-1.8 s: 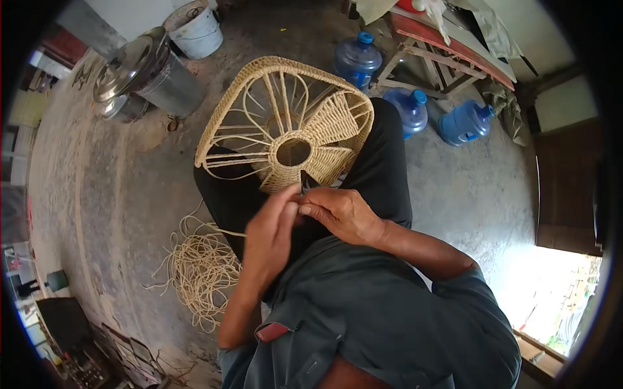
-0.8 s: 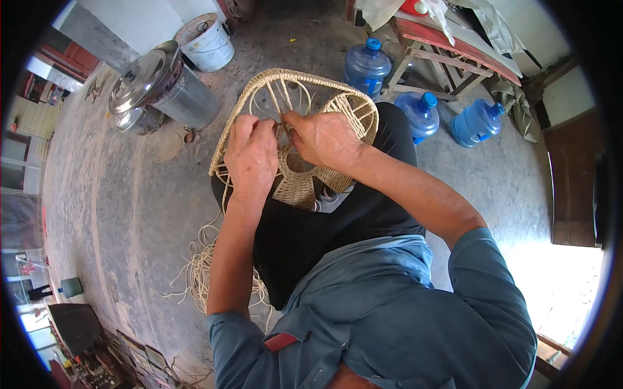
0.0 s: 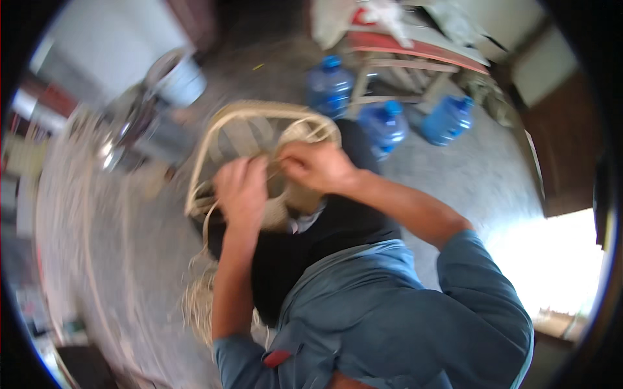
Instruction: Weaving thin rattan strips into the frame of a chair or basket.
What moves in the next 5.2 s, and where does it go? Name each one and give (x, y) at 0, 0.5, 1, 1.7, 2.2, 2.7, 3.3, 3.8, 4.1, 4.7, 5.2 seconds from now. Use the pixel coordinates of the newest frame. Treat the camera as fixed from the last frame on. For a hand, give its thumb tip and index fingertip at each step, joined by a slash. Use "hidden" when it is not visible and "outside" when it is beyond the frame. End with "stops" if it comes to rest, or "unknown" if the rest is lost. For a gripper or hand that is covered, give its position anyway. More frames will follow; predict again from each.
partly woven rattan basket frame: (265, 163) (250, 167) (249, 167) (262, 159) (274, 157) (254, 166) stops
long thin rattan strand: (271, 160) (236, 154) (239, 154) (239, 146) (261, 161) (256, 163) (257, 153) stops
left hand: (260, 168)/(260, 157) (241, 166)/(238, 154) (241, 160)/(237, 151) (243, 163)/(235, 152) (259, 172)/(256, 163) (247, 149)/(236, 142) (250, 159)/(247, 157) (253, 163)/(253, 148) (250, 162)/(252, 148) (252, 163)/(251, 152) (253, 161)/(251, 154)
right hand: (287, 164)/(283, 157) (249, 145)/(257, 140) (254, 165)/(258, 158) (253, 144)/(255, 128) (278, 162)/(273, 154) (267, 168)/(266, 160) (264, 165)/(272, 162) (269, 161)/(266, 157) (269, 159)/(268, 155) (265, 157)/(265, 156) (264, 155)/(263, 153)

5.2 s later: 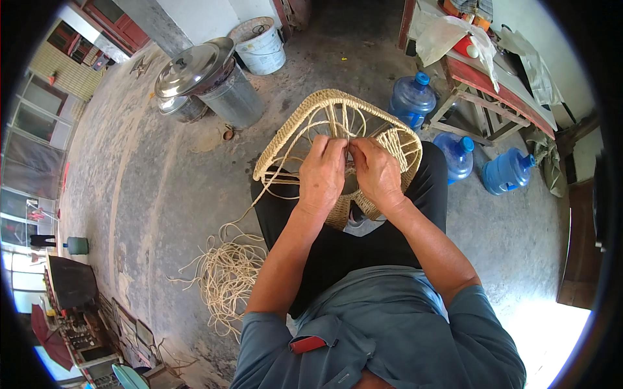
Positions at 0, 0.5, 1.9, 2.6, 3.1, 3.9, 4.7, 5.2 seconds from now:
long thin rattan strand: (347, 140) (343, 153) (303, 133) (299, 189) (297, 190) (287, 192) (304, 150) (310, 134)
left hand: (342, 149)/(344, 142) (337, 166)/(340, 160) (292, 167)/(284, 160) (265, 219)/(264, 217) (260, 221)/(260, 219) (252, 215)/(253, 212) (298, 154)/(296, 148) (302, 144)/(302, 141)
right hand: (355, 147)/(354, 145) (357, 159)/(355, 153) (362, 164)/(360, 157) (360, 162)/(356, 154) (354, 167)/(351, 157) (337, 172)/(337, 163) (329, 159)/(315, 110) (329, 150)/(312, 99)

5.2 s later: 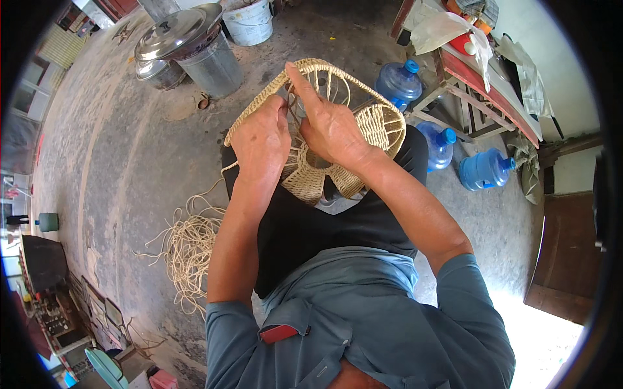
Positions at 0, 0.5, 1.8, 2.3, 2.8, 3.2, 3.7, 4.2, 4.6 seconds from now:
long thin rattan strand: (290, 102) (302, 114) (395, 174) (316, 241) (323, 244) (306, 234) (251, 167) (215, 157) (198, 164)
left hand: (281, 112)/(281, 109) (329, 152)/(334, 142) (287, 209)/(287, 199) (283, 208)/(279, 199) (269, 206)/(266, 197) (256, 198)/(254, 190) (226, 215)/(224, 209) (139, 193)/(142, 188) (74, 241)/(73, 235)
right hand: (309, 121)/(297, 66) (361, 144)/(354, 114) (527, 264)/(527, 258) (335, 169)/(335, 166) (521, 268)/(525, 268) (497, 225)/(502, 220) (309, 144)/(312, 131) (303, 135)/(308, 122) (301, 131)/(302, 116)

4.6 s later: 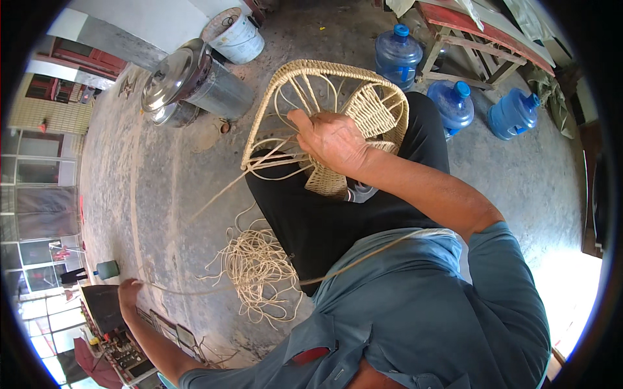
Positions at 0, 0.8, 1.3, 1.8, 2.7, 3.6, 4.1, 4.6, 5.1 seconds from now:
long thin rattan strand: (229, 188) (280, 126) (319, 116) (280, 102) (343, 121) (356, 118) (405, 93) (402, 140) (420, 117)
left hand: (136, 279)/(134, 275) (296, 182)/(294, 175) (319, 139)/(318, 129) (320, 126)/(317, 121) (325, 136)/(326, 124) (324, 139)/(324, 126) (322, 142)/(321, 124) (314, 147)/(315, 128) (325, 145)/(323, 125)
right hand: (306, 134)/(301, 120) (314, 133)/(307, 111) (354, 115)/(347, 105) (344, 105)/(338, 70) (367, 105)/(354, 82) (385, 116)/(380, 101) (514, 89)/(515, 86) (496, 111)/(497, 100) (361, 114)/(359, 110)

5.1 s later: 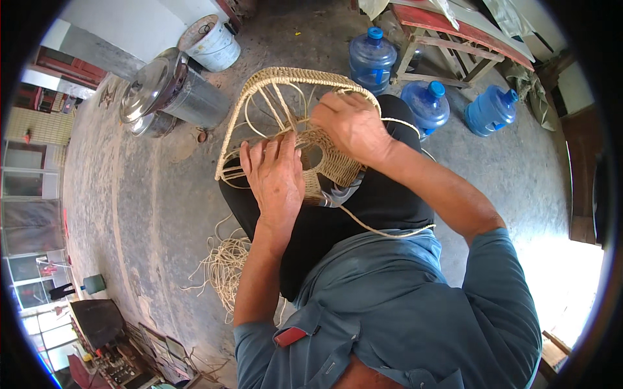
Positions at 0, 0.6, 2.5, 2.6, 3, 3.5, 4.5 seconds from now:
long thin rattan strand: (389, 121) (398, 116) (235, 176) (222, 194) (257, 192) (268, 157) (284, 166)
left hand: (295, 153)/(292, 133) (308, 134)/(308, 126) (148, 249)/(153, 240) (145, 308)/(148, 304) (179, 307)/(175, 309) (256, 186)/(249, 175) (267, 202)/(273, 199)
right hand: (330, 121)/(328, 117) (552, 203)/(549, 209) (304, 140)/(304, 127) (298, 142)/(298, 130) (303, 138)/(303, 130) (311, 130)/(314, 124) (308, 128)/(323, 115)

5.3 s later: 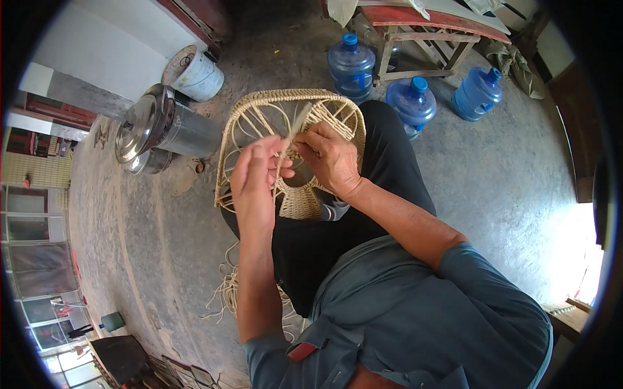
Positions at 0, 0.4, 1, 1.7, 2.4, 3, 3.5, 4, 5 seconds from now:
long thin rattan strand: (287, 146) (298, 122) (310, 130) (279, 159) (279, 102) (270, 103) (243, 205) (234, 216) (239, 191)
left hand: (263, 145)/(274, 135) (291, 124)/(279, 107) (293, 130)/(276, 110) (260, 171)/(255, 159) (238, 95)/(261, 94) (270, 146)/(261, 142) (199, 238)/(205, 243) (166, 315)/(165, 320) (168, 260)/(167, 257)
right hand: (302, 147)/(300, 139) (307, 150)/(302, 142) (304, 155)/(307, 148) (300, 158)/(292, 146) (303, 179)/(280, 145) (303, 171)/(291, 153) (303, 168)/(287, 152) (301, 169)/(280, 153) (293, 176)/(276, 156)

